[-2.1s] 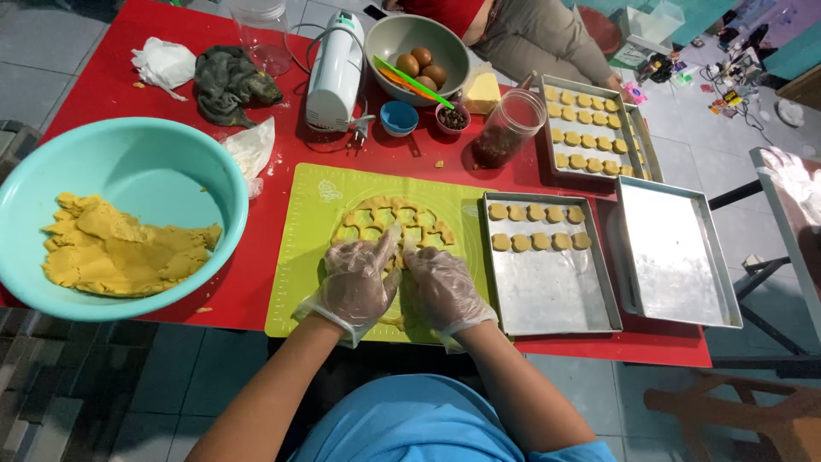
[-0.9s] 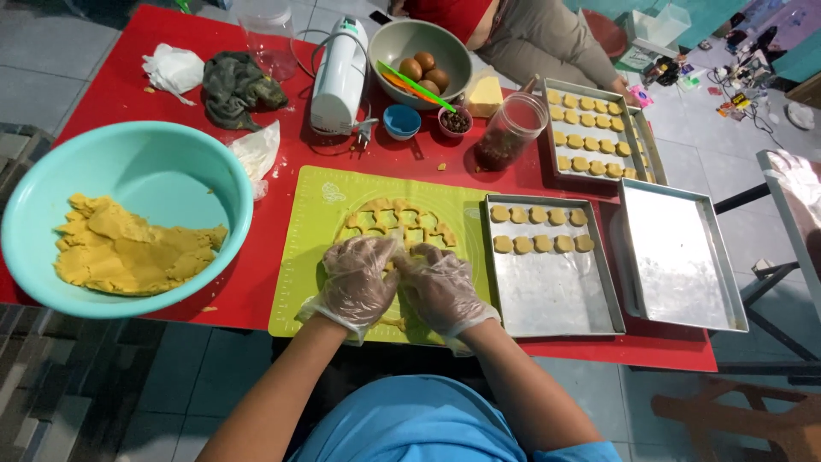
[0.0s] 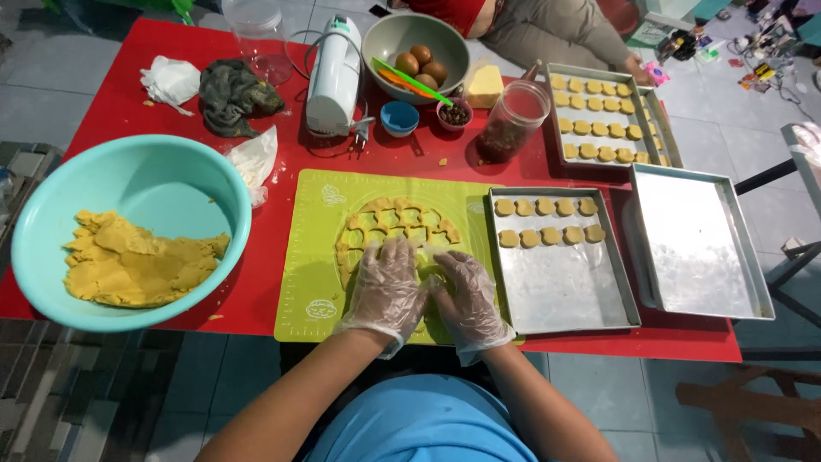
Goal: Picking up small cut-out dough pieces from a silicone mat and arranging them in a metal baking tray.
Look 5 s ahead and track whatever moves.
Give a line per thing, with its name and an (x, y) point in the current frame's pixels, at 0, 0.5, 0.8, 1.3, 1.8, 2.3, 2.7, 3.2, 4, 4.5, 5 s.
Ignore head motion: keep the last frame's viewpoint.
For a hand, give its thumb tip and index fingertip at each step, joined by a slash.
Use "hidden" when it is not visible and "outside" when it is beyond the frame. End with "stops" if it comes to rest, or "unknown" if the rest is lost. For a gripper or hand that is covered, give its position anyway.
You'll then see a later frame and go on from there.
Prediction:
left hand: (434, 283)/(408, 253) (435, 279)/(408, 251) (433, 282)/(416, 258) (424, 286)/(418, 252) (430, 292)/(406, 252) (431, 292)/(409, 250) (431, 295)/(414, 256) (416, 289)/(407, 254) (404, 283)/(401, 257) (399, 291)/(403, 257) (400, 290)/(398, 252)
right hand: (435, 284)/(434, 256) (440, 285)/(434, 256) (440, 285)/(434, 256) (437, 284)/(432, 256) (435, 285)/(433, 258) (437, 286)/(431, 258) (437, 287)/(430, 258) (436, 286)/(430, 259) (424, 291)/(416, 263) (412, 298)/(405, 262) (408, 291)/(396, 247)

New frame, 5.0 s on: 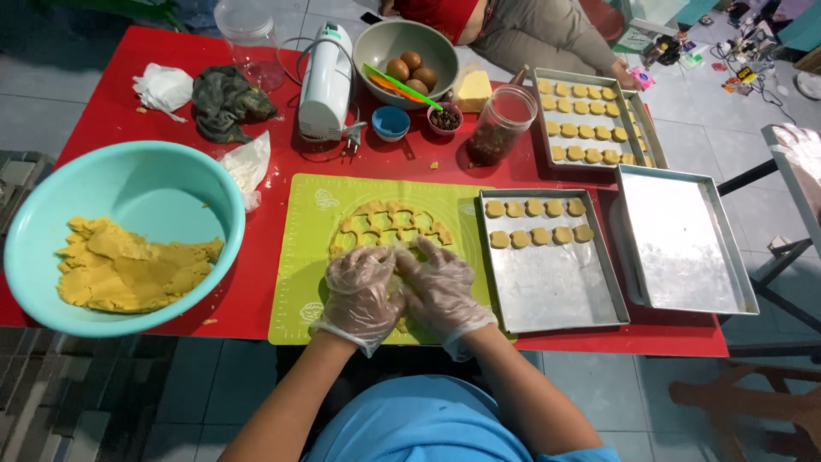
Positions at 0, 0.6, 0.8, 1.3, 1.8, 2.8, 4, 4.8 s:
left hand: (393, 292)/(391, 255) (418, 288)/(401, 257) (417, 296)/(405, 260) (420, 308)/(412, 254) (424, 312)/(417, 258) (412, 285)/(385, 235) (404, 292)/(385, 238) (421, 299)/(413, 258)
right hand: (401, 293)/(388, 250) (425, 282)/(429, 243) (427, 283)/(429, 246) (423, 283)/(426, 246) (430, 279)/(433, 247) (418, 282)/(416, 253) (414, 303)/(402, 249) (428, 278)/(438, 240)

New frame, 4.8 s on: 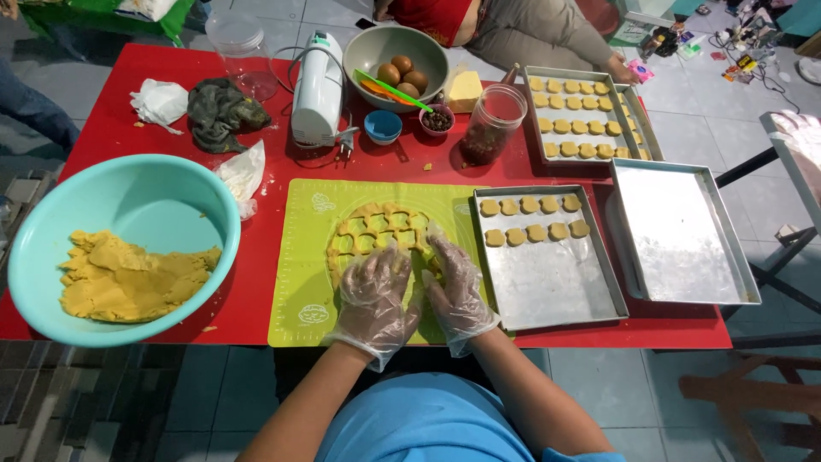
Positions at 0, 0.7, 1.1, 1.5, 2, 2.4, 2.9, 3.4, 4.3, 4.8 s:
left hand: (418, 299)/(408, 258) (419, 307)/(404, 259) (414, 306)/(392, 252) (416, 310)/(403, 253) (422, 307)/(392, 253) (419, 303)/(394, 256) (405, 283)/(389, 257) (391, 274)/(387, 270) (387, 283)/(392, 263) (382, 282)/(393, 265)
right hand: (424, 278)/(432, 240) (424, 277)/(432, 240) (423, 276)/(432, 240) (422, 276)/(431, 239) (422, 278)/(431, 241) (424, 278)/(432, 241) (412, 279)/(408, 255) (408, 284)/(410, 274) (402, 291)/(402, 257) (396, 291)/(398, 260)

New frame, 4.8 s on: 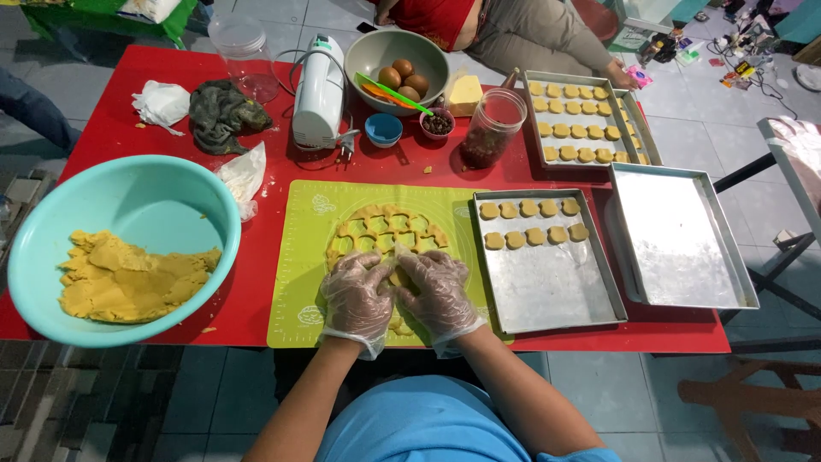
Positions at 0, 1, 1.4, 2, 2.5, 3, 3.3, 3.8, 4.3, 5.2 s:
small cut-out yellow dough piece: (399, 276) (404, 285) (401, 280) (396, 290) (392, 298) (392, 300) (390, 299) hidden hidden hidden
small metal cookie cutter: (399, 276) (403, 285) (401, 280) (394, 282) (390, 296) (388, 299) (387, 298) hidden hidden hidden
left hand: (381, 284)/(392, 268) (411, 292)/(400, 273) (404, 287)/(396, 269) (400, 285)/(397, 274) (399, 292)/(400, 275) (399, 295)/(405, 281) (398, 297)/(406, 284) (395, 287)/(402, 278) stops
right hand: (395, 293)/(398, 262) (414, 273)/(403, 267) (418, 271)/(408, 263) (397, 294)/(396, 280) (387, 304)/(386, 282) (387, 302)/(392, 296) (389, 301)/(394, 295) (389, 306)/(390, 288) (390, 304)/(387, 284) (388, 298)/(386, 280)

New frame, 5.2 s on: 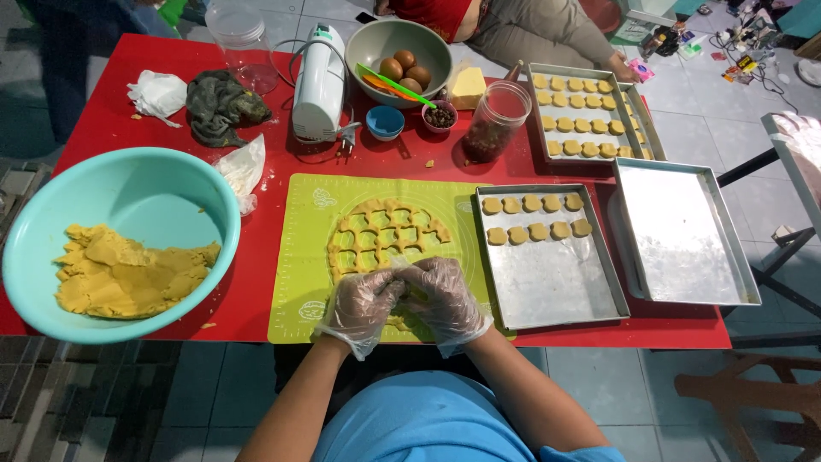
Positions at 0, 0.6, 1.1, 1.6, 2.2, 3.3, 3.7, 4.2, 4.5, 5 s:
small cut-out yellow dough piece: hidden (413, 288) (411, 288) (511, 259) (505, 270) stops
small metal cookie cutter: hidden (396, 287) (377, 284) (377, 289) (376, 289) hidden hidden hidden hidden hidden
left hand: (402, 282)/(406, 274) (393, 282)/(398, 271) (371, 276)/(378, 259) (378, 282)/(383, 267) (375, 283)/(382, 268) (370, 275)/(373, 260) (359, 314)/(336, 264) stops
right hand: (390, 292)/(388, 274) (402, 292)/(400, 271) (402, 298)/(416, 274) (492, 265)/(526, 268) (504, 285)/(512, 268) (370, 302)/(359, 275) (373, 273)/(371, 256) (366, 289)/(357, 257) (357, 277)/(349, 266) (366, 270)/(357, 262)

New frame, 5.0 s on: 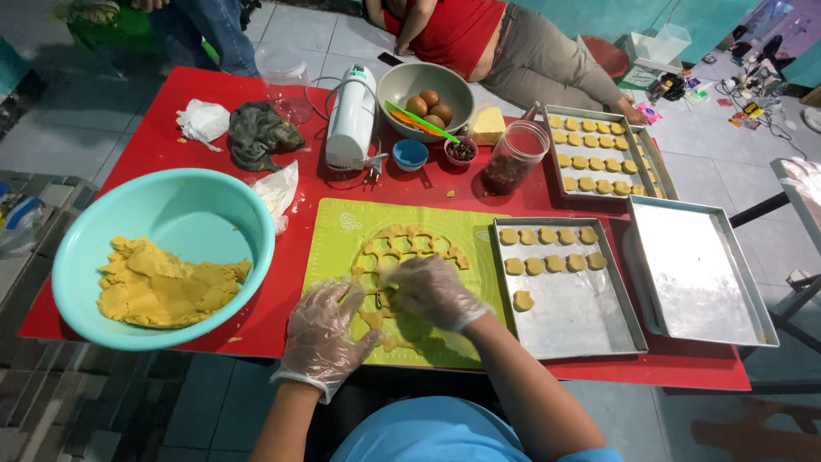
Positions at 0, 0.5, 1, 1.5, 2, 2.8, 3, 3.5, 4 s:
left hand: (379, 330)/(361, 289) (386, 306)/(379, 287) (385, 308)/(378, 287) (384, 310)/(377, 290) (388, 312)/(396, 296) (390, 315)/(386, 291) (386, 311)/(378, 270) (386, 310)/(379, 289) (385, 309)/(380, 290)
right hand: (390, 291)/(382, 283) (386, 304)/(406, 278) (390, 302)/(390, 289) (395, 318)/(387, 304) (426, 297)/(410, 275) (395, 328)/(393, 312) (396, 316)/(387, 299) (397, 317)/(389, 296) (384, 323)/(378, 297)

